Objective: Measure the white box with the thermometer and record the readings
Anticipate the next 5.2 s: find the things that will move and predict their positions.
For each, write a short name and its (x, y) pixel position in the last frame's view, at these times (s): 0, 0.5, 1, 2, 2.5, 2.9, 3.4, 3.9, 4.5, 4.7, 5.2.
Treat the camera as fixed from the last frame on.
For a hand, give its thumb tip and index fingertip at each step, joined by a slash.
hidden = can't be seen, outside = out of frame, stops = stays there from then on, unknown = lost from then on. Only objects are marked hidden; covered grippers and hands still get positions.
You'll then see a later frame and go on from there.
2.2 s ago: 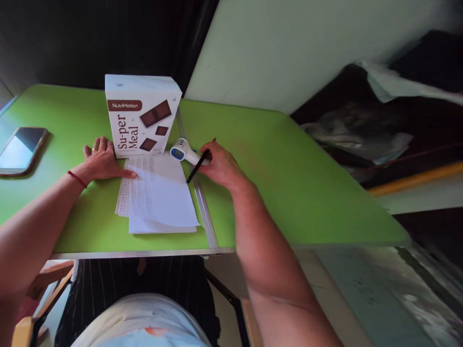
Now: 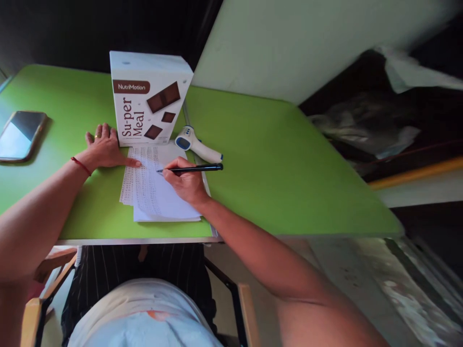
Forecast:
black pen: (190, 169) (190, 170) (192, 168) (197, 167) (195, 167) (193, 167) (194, 168) (195, 167) (196, 166) (195, 167) (202, 166)
right hand: (162, 172)/(166, 176) (161, 172)/(166, 177) (164, 171)/(167, 175) (166, 170)/(170, 174) (165, 170)/(169, 174) (164, 171)/(168, 174) (164, 171)/(168, 174) (166, 170)/(170, 174) (167, 170)/(170, 174) (166, 171)/(170, 174) (171, 164)/(173, 168)

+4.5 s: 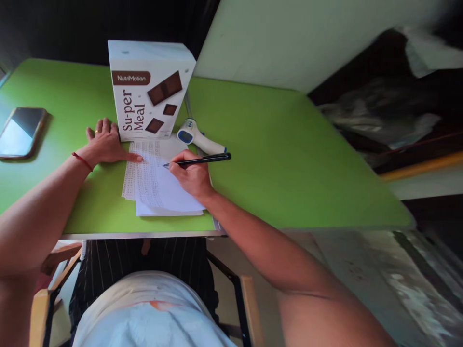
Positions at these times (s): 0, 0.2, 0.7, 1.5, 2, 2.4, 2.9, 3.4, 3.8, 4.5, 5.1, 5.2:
white and blue infrared thermometer: (200, 140) (200, 140) (200, 140) (200, 140) (196, 136) (180, 137) (170, 144) stops
black pen: (198, 160) (197, 161) (203, 160) (180, 183) stops
left hand: (145, 161)/(118, 118) (145, 161)/(116, 118) (146, 160)/(117, 118) (138, 129)/(124, 96) (134, 122)/(130, 115) (133, 120)/(131, 115) (137, 128)/(134, 121) (136, 130)/(135, 122) stops
right hand: (168, 165)/(172, 168) (167, 165)/(171, 169) (172, 158)/(174, 163) (186, 152)/(171, 146) (188, 145)/(191, 142) (161, 142)/(166, 148) (154, 146)/(162, 153) (148, 147)/(159, 152) stops

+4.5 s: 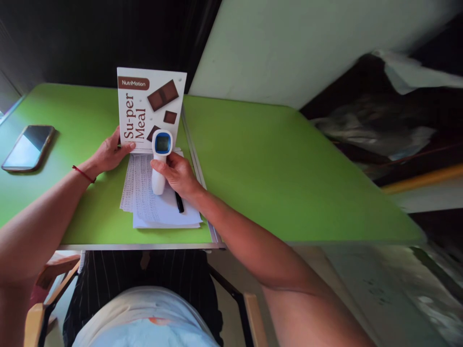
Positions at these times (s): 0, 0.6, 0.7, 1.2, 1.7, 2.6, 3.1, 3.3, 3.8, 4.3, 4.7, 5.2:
white and blue infrared thermometer: (160, 161) (159, 162) (160, 162) (161, 160) (161, 161) (160, 162) (163, 160) (163, 160) (163, 160) (162, 161) (183, 143) (195, 150)
left hand: (137, 146)/(136, 136) (137, 146)/(135, 137) (137, 146)/(135, 137) (137, 146)/(135, 136) (137, 147)/(134, 136) (137, 147)/(133, 138) (137, 148)/(134, 137) (138, 147)/(134, 137) (138, 147)/(133, 137) (138, 148)/(134, 135) (137, 148)/(126, 115) (132, 151)/(125, 120)
right hand: (145, 160)/(158, 164) (145, 160)/(159, 165) (146, 159)/(158, 165) (146, 159)/(157, 164) (148, 160)/(158, 164) (147, 160)/(159, 165) (149, 158)/(159, 163) (148, 159)/(159, 163) (148, 159)/(160, 164) (148, 160)/(159, 163) (169, 152)/(177, 148) (186, 161)/(193, 159)

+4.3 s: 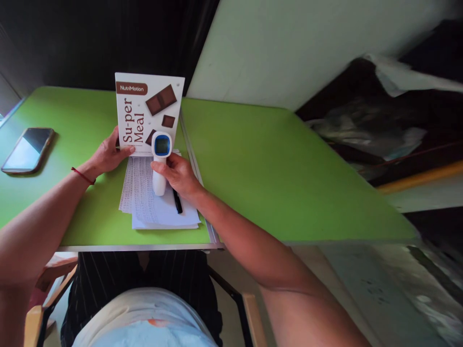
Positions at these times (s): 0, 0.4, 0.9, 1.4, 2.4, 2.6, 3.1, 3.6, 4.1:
white and blue infrared thermometer: (161, 163) (181, 145) (193, 152) (195, 159) stops
black pen: (175, 195) (175, 195) (175, 195) (175, 195) (194, 178) (195, 179) stops
left hand: (138, 150)/(133, 137) (136, 150)/(125, 118) (131, 152)/(125, 122) (142, 172)/(121, 136) (149, 182)/(119, 138) stops
right hand: (147, 161)/(158, 165) (168, 154)/(176, 150) (184, 162)/(192, 160) (169, 174)/(174, 172) (164, 179)/(166, 178) (164, 180)/(169, 182) (163, 181)/(168, 187) stops

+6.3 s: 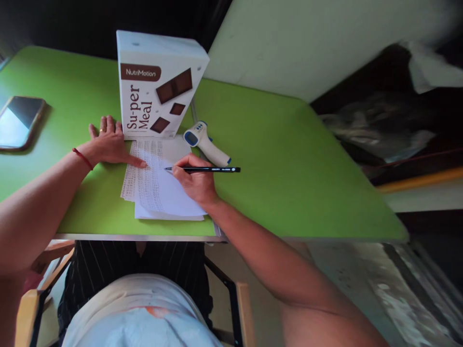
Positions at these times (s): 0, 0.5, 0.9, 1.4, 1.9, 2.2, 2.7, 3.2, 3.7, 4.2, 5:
white and blue infrared thermometer: (206, 146) (206, 146) (206, 146) (206, 146) (206, 146) (206, 146) (201, 140) (194, 121) (167, 144) stops
black pen: (203, 169) (202, 168) (203, 169) (202, 169) (187, 174) (180, 176) (180, 195) stops
right hand: (172, 168)/(175, 173) (170, 167)/(176, 173) (171, 167)/(175, 173) (170, 167)/(175, 173) (185, 161)/(170, 155) (182, 163)/(165, 159) (192, 150)/(196, 140) (178, 120)/(179, 134) (155, 140)/(159, 152) (152, 140)/(157, 153) (151, 138)/(156, 153)

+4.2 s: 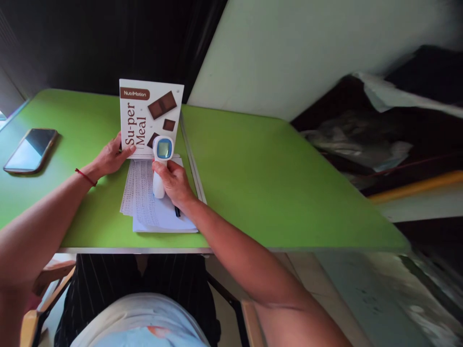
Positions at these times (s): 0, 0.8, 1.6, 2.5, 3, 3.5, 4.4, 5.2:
white and blue infrared thermometer: (161, 166) (160, 166) (161, 166) (188, 152) (192, 160) (197, 166) stops
black pen: (176, 209) (176, 209) (176, 209) (176, 209) (176, 209) (176, 192) (193, 186) (186, 188)
left hand: (137, 148)/(137, 142) (136, 148)/(137, 143) (137, 149)/(136, 142) (139, 149)/(135, 139) (134, 154)/(128, 127) (143, 177)/(122, 137) (147, 182)/(121, 138) (148, 182)/(122, 139)
right hand: (150, 161)/(155, 171) (148, 159)/(154, 171) (149, 160)/(155, 172) (176, 160)/(182, 155) (185, 169)/(189, 163) (172, 182)/(170, 175) (165, 186)/(167, 184) (163, 188)/(165, 191)

